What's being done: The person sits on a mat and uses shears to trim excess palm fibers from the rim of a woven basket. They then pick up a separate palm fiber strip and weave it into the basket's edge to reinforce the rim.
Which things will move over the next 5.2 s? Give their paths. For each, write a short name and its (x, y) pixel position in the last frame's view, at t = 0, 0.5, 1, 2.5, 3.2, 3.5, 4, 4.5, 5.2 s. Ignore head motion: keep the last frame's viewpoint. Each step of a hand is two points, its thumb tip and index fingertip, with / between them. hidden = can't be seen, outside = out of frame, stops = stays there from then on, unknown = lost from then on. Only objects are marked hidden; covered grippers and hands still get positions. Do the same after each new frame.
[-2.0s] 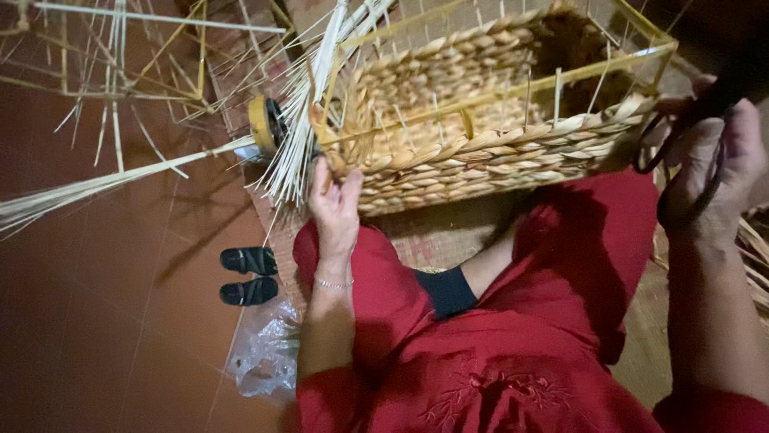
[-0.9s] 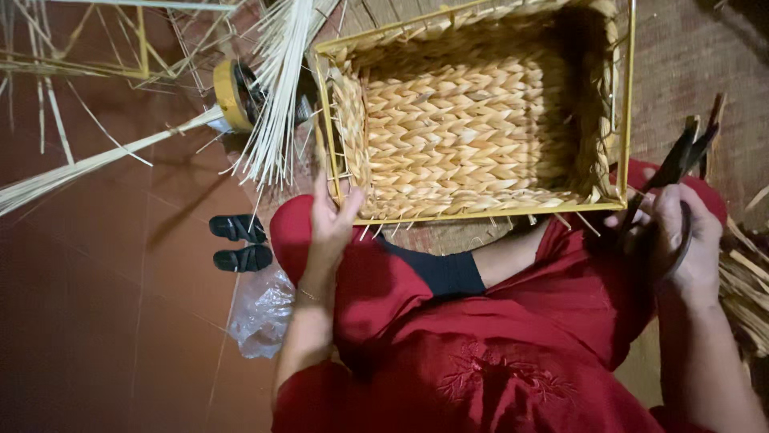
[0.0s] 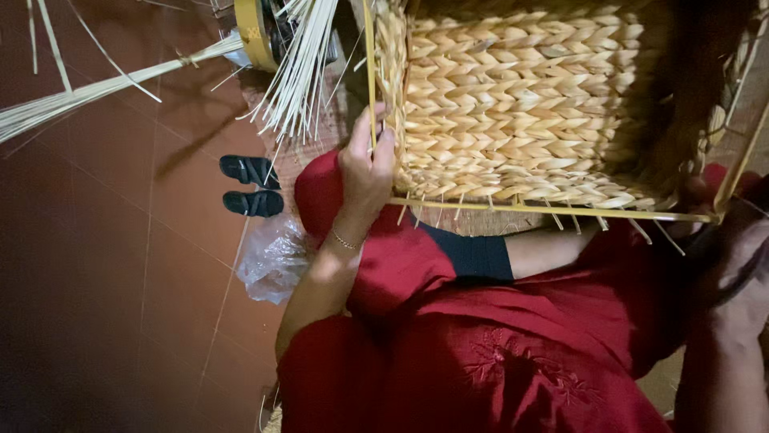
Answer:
woven basket with yellow wire frame: (553, 90) (540, 101) (521, 74) stops
black metal shears: (745, 223) outside outside outside (709, 53) (695, 39) (696, 26) (690, 38) (730, 26)
left hand: (385, 133)/(382, 107) (384, 140)/(372, 117) (492, 118)/(499, 112) (633, 75)/(635, 72) (641, 67)/(626, 75) (625, 72)/(622, 75) (609, 69)/(615, 78) (614, 88)/(597, 91) (631, 80)/(614, 86)
right hand: (734, 204)/(705, 195) outside/(733, 213) outside/(768, 172) (729, 202)/outside (680, 109)/(724, 38) (664, 77)/(707, 8) (660, 52)/outside (665, 57)/(704, 4) (657, 56)/(693, 16)

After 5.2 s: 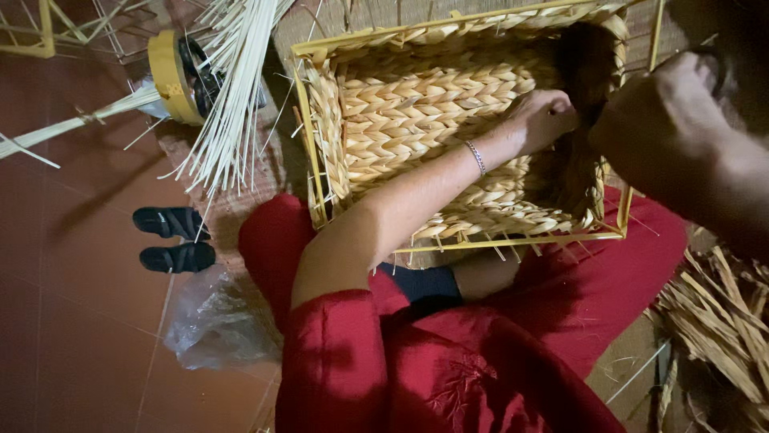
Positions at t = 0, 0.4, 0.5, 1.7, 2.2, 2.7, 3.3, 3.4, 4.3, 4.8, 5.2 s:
woven basket with yellow wire frame: (471, 124) (471, 124) (471, 124) (471, 124) (471, 124) (471, 124) (471, 124) (471, 124) (471, 124) (496, 119) (512, 122)
black metal shears: (661, 90) (665, 77) (650, 99) outside (766, 175) (722, 197) (698, 215) (699, 218) (433, 162) hidden hidden
left hand: (577, 117)/(563, 121) (536, 100)/(533, 114) (527, 104)/(525, 117) (564, 62)/(556, 66) (563, 23)/(559, 41) (577, 26)/(575, 45) (475, 66)/(477, 63) (414, 67)/(418, 59) (293, 81)/(271, 53) (340, 72)/(333, 29) (343, 100)/(326, 48)
right hand: (601, 111)/(631, 76) (628, 100)/(659, 69) (639, 96)/(672, 66) outside/(734, 168) outside/(741, 160) (755, 208)/(699, 214) (683, 227)/(664, 206) (676, 233)/(661, 208) (425, 184)/(442, 159) (535, 198)/(565, 146) (549, 203)/(578, 150)

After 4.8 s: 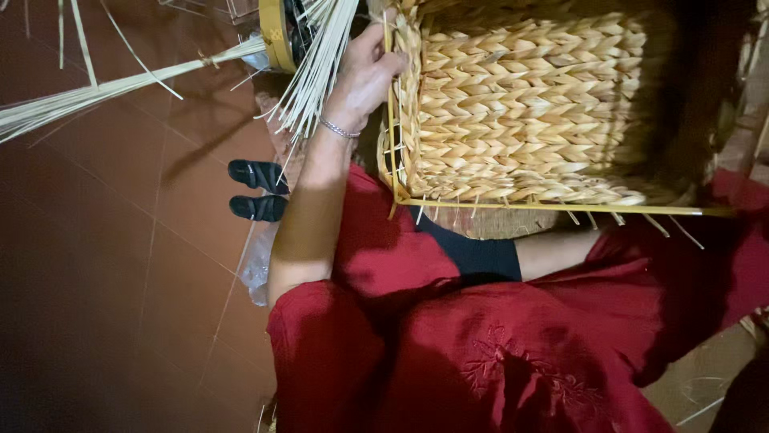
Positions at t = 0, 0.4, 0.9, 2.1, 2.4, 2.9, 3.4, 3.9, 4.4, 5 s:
woven basket with yellow wire frame: (565, 96) (586, 96) (612, 116) stops
black metal shears: hidden hidden hidden (523, 190) (520, 198) (518, 198) (511, 197) (522, 192) (564, 138) (647, 78)
left hand: (406, 61)/(400, 22) (410, 84)/(398, 35) (426, 148)/(422, 112) (474, 150)/(480, 144) (475, 153)/(483, 144) (481, 152)/(488, 144) (479, 155)/(480, 145) (501, 139)/(504, 137) (432, 101)/(442, 88) (534, 52)/(541, 59)
right hand: (605, 177)/(640, 125) (622, 181)/(654, 129) (640, 188)/(669, 137) (502, 201)/(535, 200) (507, 204)/(522, 193) (500, 204)/(509, 197) (490, 206)/(517, 193) (508, 208)/(507, 192) (545, 160)/(569, 122) (630, 104)/(642, 66)

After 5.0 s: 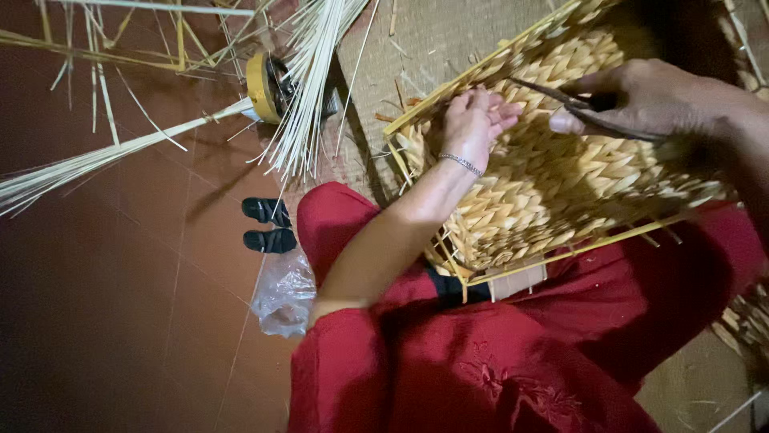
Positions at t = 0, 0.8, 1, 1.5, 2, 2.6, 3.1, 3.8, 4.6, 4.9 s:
black metal shears: (577, 108) (560, 78) (559, 78) (555, 82) (552, 79) (570, 98) (545, 99) (500, 159) (469, 138) (477, 137)
left hand: (481, 89)/(489, 94) (486, 87)/(492, 87) (488, 87)/(494, 89) (491, 84)/(497, 89) (502, 95)/(503, 92) (460, 79)/(466, 81) (463, 82)/(470, 88) (339, 151)/(336, 139) (396, 149)/(402, 146) (446, 173)/(445, 153)
right hand: (563, 132)/(574, 97) (544, 97)/(550, 72) (539, 90)/(548, 82) (533, 92)/(541, 76) (537, 97)/(546, 75) (545, 122)/(555, 81) (529, 123)/(535, 86) (488, 175)/(496, 152) (468, 154)/(468, 149) (469, 149)/(470, 141)

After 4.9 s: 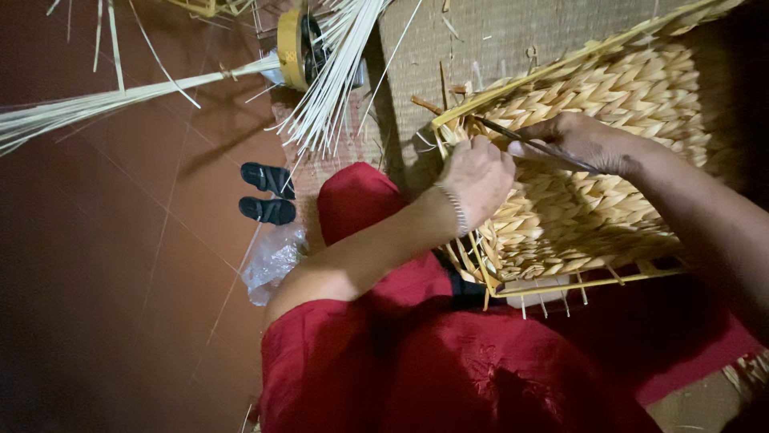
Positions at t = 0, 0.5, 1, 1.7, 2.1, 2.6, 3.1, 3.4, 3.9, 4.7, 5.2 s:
woven basket with yellow wire frame: (607, 159) (606, 155) (609, 150) (609, 151) (612, 152) (609, 152) (609, 145) (606, 147) (607, 151) (592, 171) (604, 169)
black metal shears: (529, 143) (523, 143) (517, 144) (518, 143) (521, 145) (518, 144) (522, 145) (516, 147) (524, 153) (532, 154) (513, 150)
left hand: (489, 176)/(492, 154) (485, 186)/(477, 173) (492, 190)/(484, 181) (491, 193)/(479, 187) (492, 194)/(478, 190) (491, 194)/(477, 190) (502, 216)/(494, 215) (504, 223)/(495, 221) (501, 223)/(489, 219) (483, 173)/(478, 162) (482, 179)/(476, 177)
right hand: (519, 155)/(517, 145) (510, 156)/(505, 141) (501, 147)/(501, 150) (502, 145)/(500, 141) (502, 144)/(506, 143) (496, 140)/(512, 158) (507, 148)/(506, 142) (498, 147)/(497, 145) (507, 152)/(514, 156) (506, 150)/(501, 151) (493, 149)/(509, 176)

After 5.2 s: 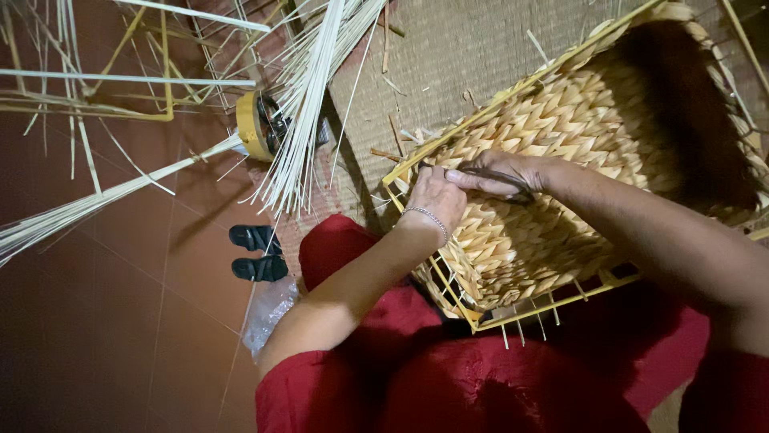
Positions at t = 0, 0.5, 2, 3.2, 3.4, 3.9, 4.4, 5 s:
woven basket with yellow wire frame: (571, 174) (555, 161) (571, 171) (561, 172) (561, 171) (550, 176) stops
black metal shears: (475, 173) (536, 152) (462, 168) (587, 261) (562, 244) (546, 264) (550, 267) (546, 272)
left hand: (451, 207)/(446, 203) (342, 160)/(343, 153) (385, 139)/(408, 137) (475, 252)/(475, 253) (473, 244)/(476, 246) (477, 247)/(483, 245) stops
right hand: (452, 178)/(479, 197) (534, 179)/(570, 168) (471, 183)/(472, 161) (619, 300)/(619, 248) (612, 260)/(637, 253) (562, 291)/(540, 258) (558, 284)/(547, 265) (560, 286)/(588, 270)

